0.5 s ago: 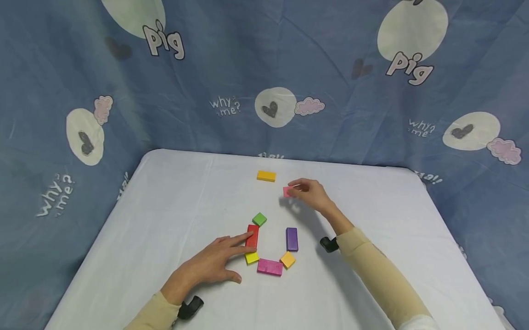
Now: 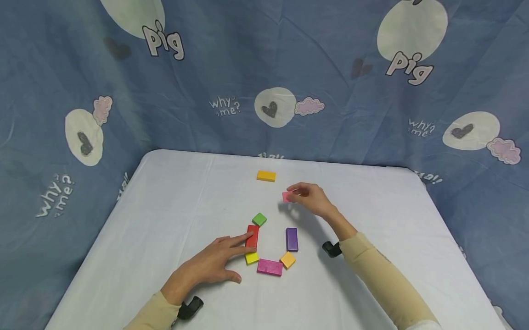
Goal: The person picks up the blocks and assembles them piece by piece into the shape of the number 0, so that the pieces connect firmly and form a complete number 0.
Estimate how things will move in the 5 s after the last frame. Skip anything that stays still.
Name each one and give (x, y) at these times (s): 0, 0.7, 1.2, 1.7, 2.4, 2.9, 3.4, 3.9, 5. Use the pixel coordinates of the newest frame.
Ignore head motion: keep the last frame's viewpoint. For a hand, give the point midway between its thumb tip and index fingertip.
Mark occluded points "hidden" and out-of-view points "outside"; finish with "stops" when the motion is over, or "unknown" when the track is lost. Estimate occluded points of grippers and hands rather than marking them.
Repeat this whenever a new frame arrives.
small pink square block: (288, 196) (288, 212) (287, 218) stops
right hand: (279, 194) (279, 208) (279, 214) (279, 215) (279, 216) (278, 217) (279, 204) (276, 182) (264, 177)

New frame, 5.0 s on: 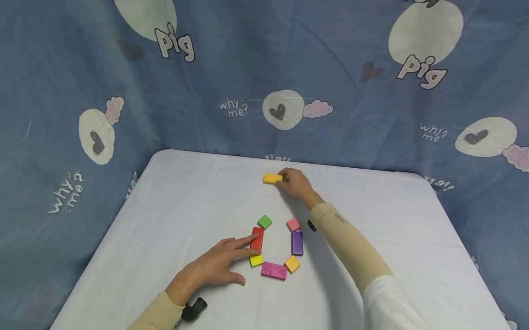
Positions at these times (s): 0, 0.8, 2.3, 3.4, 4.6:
yellow-orange rectangular block: (273, 179) (277, 182) (280, 204) (281, 210) (280, 213)
right hand: (270, 179) (273, 181) (277, 203) (277, 208) (277, 211)

